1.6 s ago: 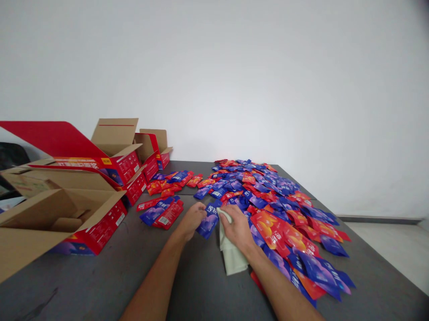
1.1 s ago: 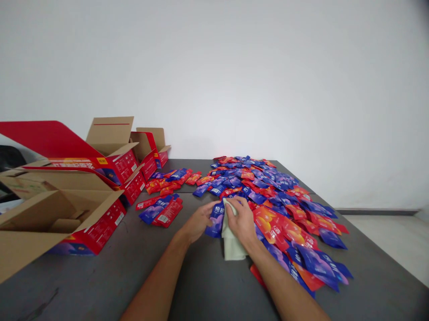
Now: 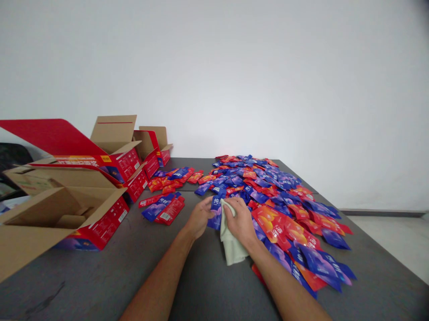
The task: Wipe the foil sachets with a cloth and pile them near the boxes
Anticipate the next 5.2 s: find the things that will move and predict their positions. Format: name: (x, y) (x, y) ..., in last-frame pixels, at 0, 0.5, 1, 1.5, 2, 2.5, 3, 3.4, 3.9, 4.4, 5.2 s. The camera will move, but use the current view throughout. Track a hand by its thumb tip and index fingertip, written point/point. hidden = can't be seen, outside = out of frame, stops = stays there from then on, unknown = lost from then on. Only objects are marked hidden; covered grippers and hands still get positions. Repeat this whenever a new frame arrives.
pale green cloth: (232, 243) (231, 250) (229, 246) (231, 252) (235, 237) (232, 250) (233, 251) (233, 251) (234, 252) (233, 247) (233, 248)
blue foil sachet: (216, 212) (211, 201) (213, 208) (217, 201) (227, 213) (220, 210) (197, 214) (183, 216) (186, 214) stops
blue foil sachet: (204, 188) (204, 188) (204, 188) (204, 188) (204, 188) (204, 188) (204, 188) (204, 188) (207, 186) (215, 190) (216, 198)
left hand: (222, 214)/(222, 199) (213, 203)/(209, 191) (216, 205)/(215, 200) (216, 216)/(216, 190) (217, 223)/(227, 198) (218, 219)/(219, 194) (199, 212)/(201, 193) (204, 207)/(204, 202) (206, 194)/(207, 189) (209, 199)/(213, 197) (218, 220)/(221, 201)
right hand: (227, 206)/(222, 200) (221, 211)/(217, 207) (223, 208)/(220, 204) (219, 214)/(213, 210) (235, 202)/(230, 195) (221, 212)/(215, 209) (222, 211)/(218, 207) (223, 211)/(219, 207) (224, 211)/(219, 207) (227, 206)/(222, 202) (225, 208)/(219, 204)

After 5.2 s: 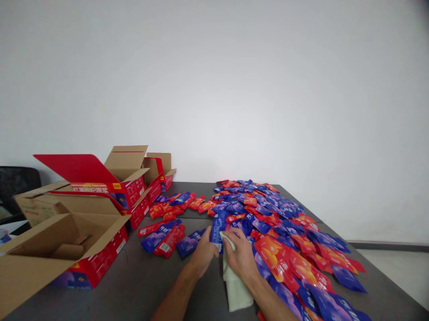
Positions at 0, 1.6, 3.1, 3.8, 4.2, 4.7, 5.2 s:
pale green cloth: (236, 286) (235, 300) (238, 290) (241, 288) (241, 293) (239, 295) (236, 288)
blue foil sachet: (218, 228) hidden (220, 236) (195, 235) stops
red foil sachet: (224, 232) (224, 232) (224, 232) (224, 232) (225, 233) (221, 241) (225, 232)
right hand: (227, 239)/(221, 234) (218, 249)/(211, 244) (225, 241)/(219, 236) (236, 239)/(235, 230) (231, 244)/(228, 239) (225, 244)/(220, 237) (224, 241)/(220, 236)

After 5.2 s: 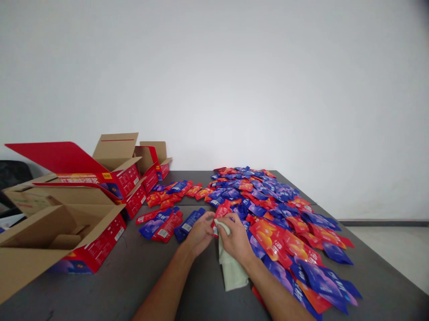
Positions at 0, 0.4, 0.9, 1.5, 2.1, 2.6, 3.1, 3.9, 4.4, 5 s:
pale green cloth: (232, 267) (234, 261) (235, 259) (231, 261) (232, 258) (229, 264) (234, 262) (235, 273) (237, 265) (241, 277)
blue foil sachet: (192, 221) (192, 221) (192, 221) (192, 221) (192, 221) (192, 221) (192, 221) (192, 221) (178, 222) (174, 222)
red foil sachet: (221, 217) (220, 220) (221, 228) (219, 220) (213, 216) (217, 217) (220, 222) (221, 220) (193, 216) (186, 221)
left hand: (213, 236)/(217, 216) (222, 236)/(224, 208) (219, 237)/(228, 215) (217, 234)/(222, 209) (212, 221)/(210, 207) (215, 215)/(218, 207) (217, 236)/(222, 207) (215, 224)/(223, 213) (199, 226)/(201, 218) (213, 225)/(214, 219)
right hand: (220, 226)/(216, 221) (227, 221)/(221, 215) (230, 218)/(225, 213) (227, 219)/(223, 214) (229, 217)/(227, 212) (222, 223)/(217, 218) (227, 220)/(222, 215) (223, 228)/(217, 224) (233, 224)/(236, 211) (227, 233)/(228, 224)

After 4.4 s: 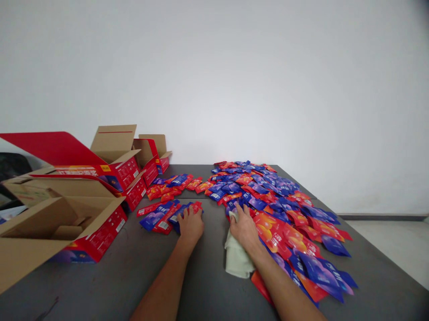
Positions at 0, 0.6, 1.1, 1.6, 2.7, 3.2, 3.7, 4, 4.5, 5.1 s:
pale green cloth: (237, 256) (241, 267) (241, 270) (234, 260) (231, 247) (231, 263) (235, 267) (233, 250) (231, 262) (228, 252)
red foil sachet: (194, 209) (187, 214) stops
blue foil sachet: (232, 208) (228, 210) (220, 213) (218, 215) (220, 213) (214, 214) (217, 214) (219, 226) (217, 214) (215, 209)
left hand: (199, 218)/(201, 211) (213, 218)/(215, 212) (216, 219)/(213, 209) (215, 219)/(211, 206) (217, 210)/(217, 210) (212, 204)/(213, 202) (214, 203)/(221, 205) (225, 215)/(227, 207) (217, 225)/(221, 201) (215, 210)/(210, 203)
right hand: (234, 217)/(237, 204) (227, 225)/(228, 217) (225, 225)/(221, 218) (227, 218)/(225, 208) (229, 209)/(230, 205) (218, 221)/(214, 216) (217, 225)/(210, 221) (229, 211)/(225, 205) (220, 219)/(214, 215) (225, 214)/(224, 211)

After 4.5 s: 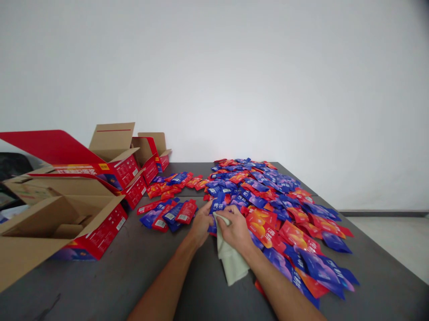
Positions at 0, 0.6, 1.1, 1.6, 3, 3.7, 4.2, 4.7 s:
pale green cloth: (231, 259) (228, 250) (229, 259) (235, 243) (235, 257) (232, 259) (233, 250) (235, 244)
blue foil sachet: (216, 211) (215, 207) (217, 205) (224, 219) (199, 208) stops
blue foil sachet: hidden hidden hidden hidden (218, 208) (218, 202) (220, 208) (222, 218)
left hand: (216, 223)/(221, 199) (215, 208)/(209, 200) (212, 202)/(215, 197) (223, 210)/(225, 204) (218, 216)/(215, 204) (218, 217)/(219, 203) (224, 223)/(223, 198) (218, 230)/(229, 204)
right hand: (219, 217)/(214, 213) (224, 211)/(223, 209) (217, 218)/(213, 215) (235, 204)/(232, 199) (227, 214)/(224, 210) (220, 216)/(215, 212) (227, 211)/(222, 206) (234, 205)/(230, 200)

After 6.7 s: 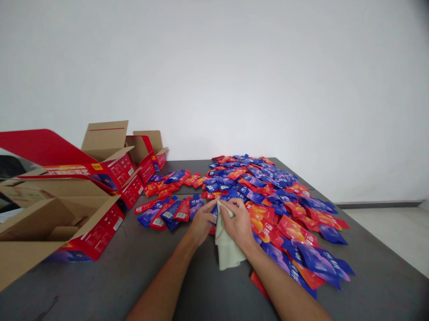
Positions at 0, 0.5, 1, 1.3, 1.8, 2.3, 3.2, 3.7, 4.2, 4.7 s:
pale green cloth: (229, 246) (231, 244) (234, 253) (235, 252) (234, 251) (229, 254) (229, 254) (231, 241) (225, 245) (225, 253)
blue foil sachet: (215, 210) (217, 209) (200, 202) (197, 206) stops
red foil sachet: (212, 229) (212, 229) (212, 229) (212, 229) (212, 219) (211, 203) (214, 204) (216, 212) (208, 211) (216, 202)
left hand: (215, 221)/(221, 197) (215, 223)/(218, 197) (203, 210)/(205, 191) (199, 210)/(203, 199) (210, 222)/(214, 215) (217, 222)/(220, 196) (215, 223)/(220, 196) (218, 220)/(220, 199) (212, 205)/(209, 201) (213, 200)/(220, 198)
right hand: (223, 207)/(219, 202) (227, 204)/(224, 198) (223, 212)/(219, 207) (225, 210)/(221, 205) (225, 208)/(222, 204) (217, 212)/(213, 207) (218, 213)/(212, 209) (229, 203)/(226, 198) (220, 207)/(224, 198) (214, 214)/(211, 209)

